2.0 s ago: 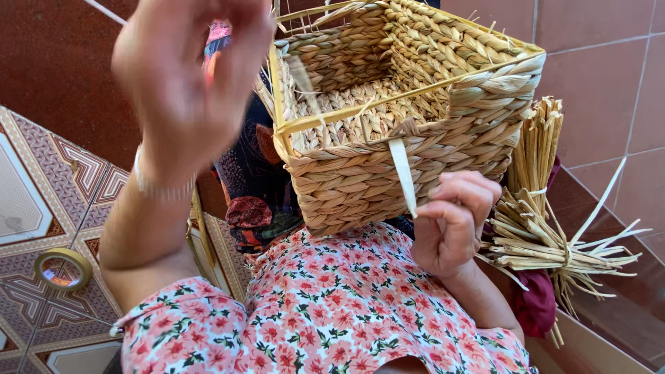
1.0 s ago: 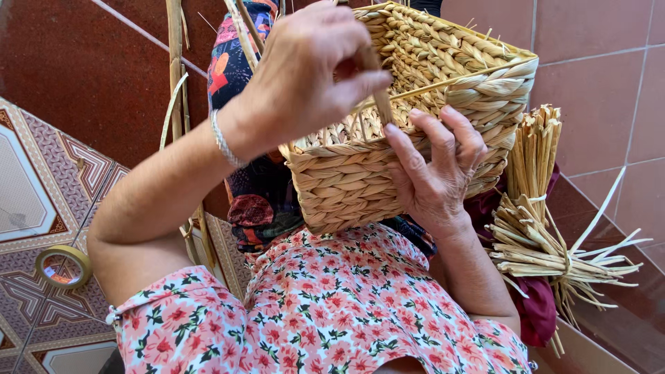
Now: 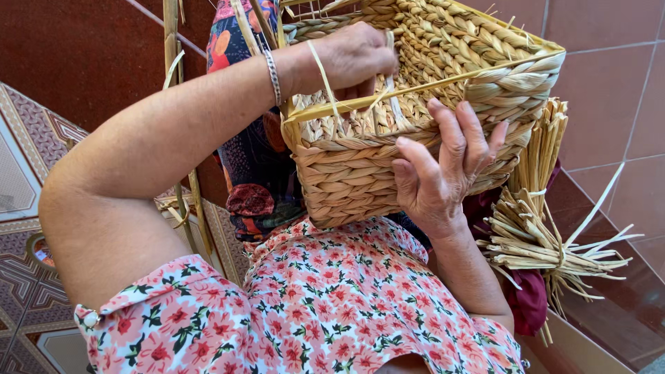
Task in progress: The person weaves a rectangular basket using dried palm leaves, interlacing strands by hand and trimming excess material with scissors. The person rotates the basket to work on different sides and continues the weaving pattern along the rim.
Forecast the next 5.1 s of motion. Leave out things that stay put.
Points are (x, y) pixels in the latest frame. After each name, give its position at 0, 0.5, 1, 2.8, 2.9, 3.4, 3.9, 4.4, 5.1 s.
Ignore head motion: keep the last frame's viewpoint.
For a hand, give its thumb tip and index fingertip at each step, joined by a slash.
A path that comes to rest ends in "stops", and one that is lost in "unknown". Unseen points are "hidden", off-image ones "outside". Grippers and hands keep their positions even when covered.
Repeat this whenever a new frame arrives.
short pale palm leaf strand: (392, 88) (386, 107) (402, 117) (389, 170) (389, 169) (385, 160) (381, 157) (393, 99) (387, 117)
left hand: (386, 69)/(386, 65) (364, 96)/(379, 85) (392, 126)/(401, 117) (376, 50)/(365, 52) (337, 48)/(334, 47) (373, 190)/(391, 162) (372, 150)/(390, 129) unknown
right hand: (395, 158)/(404, 138) (377, 164)/(388, 145) (381, 166)/(390, 151) (387, 203)/(398, 200) (386, 206)/(396, 200) (409, 164)/(416, 147) (400, 137)/(398, 120) (380, 152)/(390, 119) (380, 165)/(400, 138)

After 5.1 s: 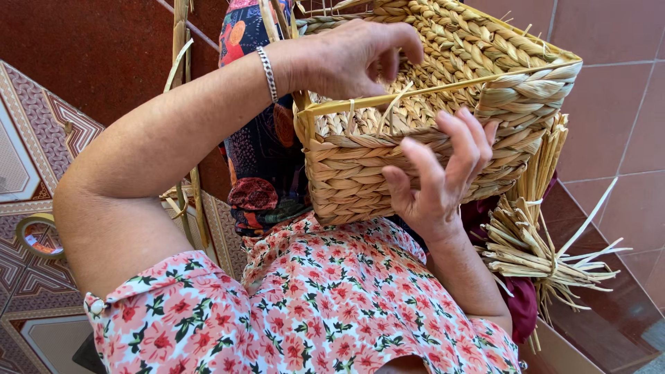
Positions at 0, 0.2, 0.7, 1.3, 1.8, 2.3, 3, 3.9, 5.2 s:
short pale palm leaf strand: (395, 116) (396, 119) (400, 122) (401, 129) (399, 147) (388, 168) (420, 151) (410, 149) hidden
left hand: (387, 93)/(413, 63) (372, 120)/(389, 107) (400, 123)/(410, 117) (396, 139)/(409, 134) (389, 142)/(412, 132) (388, 142)/(432, 111) (417, 58)/(416, 96) (414, 147)/(425, 142) (441, 118)/(421, 130)
right hand: (385, 165)/(406, 138) (379, 171)/(392, 148) (379, 168)/(392, 151) (384, 169)/(395, 155) (392, 166)/(403, 167) (376, 194)/(385, 193) (423, 144)/(441, 148) (409, 157)/(420, 148) (426, 162)/(440, 149)

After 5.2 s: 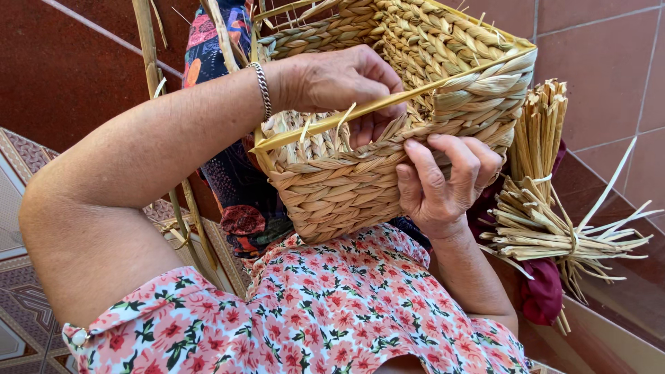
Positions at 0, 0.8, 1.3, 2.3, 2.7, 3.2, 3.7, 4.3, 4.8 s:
woven rectangular basket: (390, 119) (393, 121) (391, 123) (386, 121) (382, 122) (375, 112) (391, 93) (362, 88) (365, 83)
left hand: (404, 114)/(389, 129) (404, 142)/(401, 143) (397, 141)/(391, 139) (404, 138)/(383, 145) (402, 138)/(391, 141) (392, 119)/(391, 125) (164, 72)/(160, 63) (335, 195)/(265, 144) (289, 171)/(238, 111)
right hand: (397, 159)/(409, 145) (394, 163)/(408, 150) (392, 164)/(404, 153) (403, 148)/(409, 148) (413, 147)/(417, 151) (456, 124)/(473, 131) (483, 123)/(494, 95) (498, 112)/(484, 88) (459, 155)/(465, 135)

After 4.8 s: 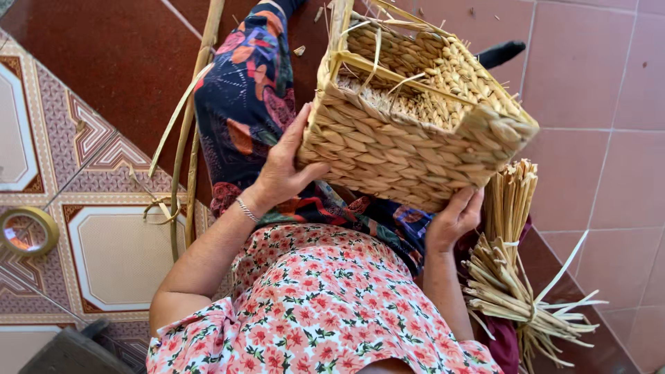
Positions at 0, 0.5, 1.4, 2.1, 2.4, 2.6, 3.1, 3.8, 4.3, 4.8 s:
woven rectangular basket: (410, 114) (368, 95) (396, 39) (431, 90) (406, 69) (402, 69) (410, 72) (315, 56) (384, 82) (401, 80)
black metal scissors: hidden hidden hidden hidden hidden hidden hidden (423, 140) (428, 192) (485, 213)
left hand: (329, 170)/(305, 107) (362, 183)/(339, 114) (255, 11)/outside (313, 66)/(317, 43) (336, 97)/(306, 24) (327, 98)/(303, 31) (324, 86)/(298, 29) (245, 43)/(229, 6) (298, 65)/(290, 28) (388, 108)/(393, 97)
right hand: (472, 195)/(479, 180) (375, 213)/(419, 173) (492, 133)/(512, 111) (376, 167)/(422, 127) (462, 137)/(488, 120) (465, 130)/(466, 116) (476, 127)/(476, 109) (422, 179)/(420, 179) (404, 207)/(412, 203) (463, 222)/(489, 204)

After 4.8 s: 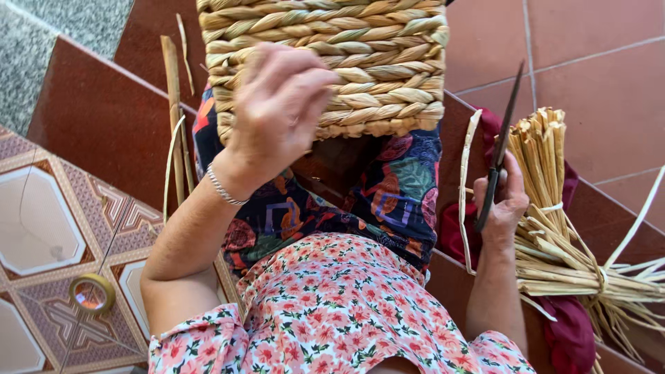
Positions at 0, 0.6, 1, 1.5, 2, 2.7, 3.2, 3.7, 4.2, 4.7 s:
woven rectangular basket: (327, 57) (329, 64) (328, 64) (342, 69) (333, 66) (339, 62) (328, 70) (326, 76) (303, 77) (303, 77)
black metal scissors: (497, 161) (505, 164) (497, 149) (492, 157) (430, 143) (426, 132) (443, 154) (384, 150) (450, 142) (421, 124)
left hand: (328, 88)/(325, 76) (426, 86)/(432, 76) (435, 89)/(441, 79) (369, 42)/(369, 41) (322, 107)/(327, 104) (307, 70)/(308, 68) (326, 126)/(322, 124) (324, 120)/(323, 120) (266, 55)/(269, 55) (247, 78)/(243, 62)
right hand: (475, 177)/(500, 149) (503, 196)/(528, 155) (501, 177)/(518, 138) (485, 186)/(507, 148) (451, 176)/(442, 131) (440, 160)/(438, 116) (453, 178)/(457, 141) (403, 176)/(385, 136) (442, 173)/(456, 130) (433, 156)/(433, 110)

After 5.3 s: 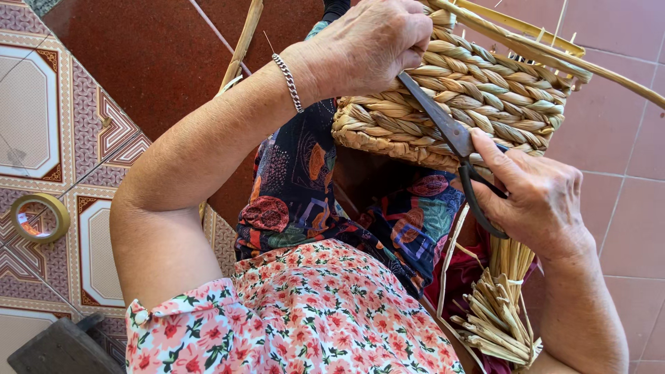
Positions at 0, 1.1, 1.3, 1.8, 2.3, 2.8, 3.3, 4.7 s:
woven rectangular basket: (455, 91) (463, 99) (464, 100) (466, 98) (480, 106) (467, 124) (411, 185) (419, 208)
black metal scissors: (459, 140) (490, 159) (486, 162) (474, 142) (537, 169) (561, 228) (514, 231) hidden
left hand: (418, 59)/(411, 51) (402, 76)/(399, 73) (400, 83)/(401, 71) (388, 76)/(400, 60) (352, 60)/(350, 47) (389, 111)/(371, 36) (328, 199)/(307, 133) (391, 170)/(404, 156)
right hand: (475, 178)/(477, 134) (485, 200)/(512, 152) (489, 200)/(508, 153) (486, 180)/(497, 137) (516, 204)/(556, 161) (525, 243)/(570, 230) (493, 243)/(509, 237) (482, 241)/(500, 228)

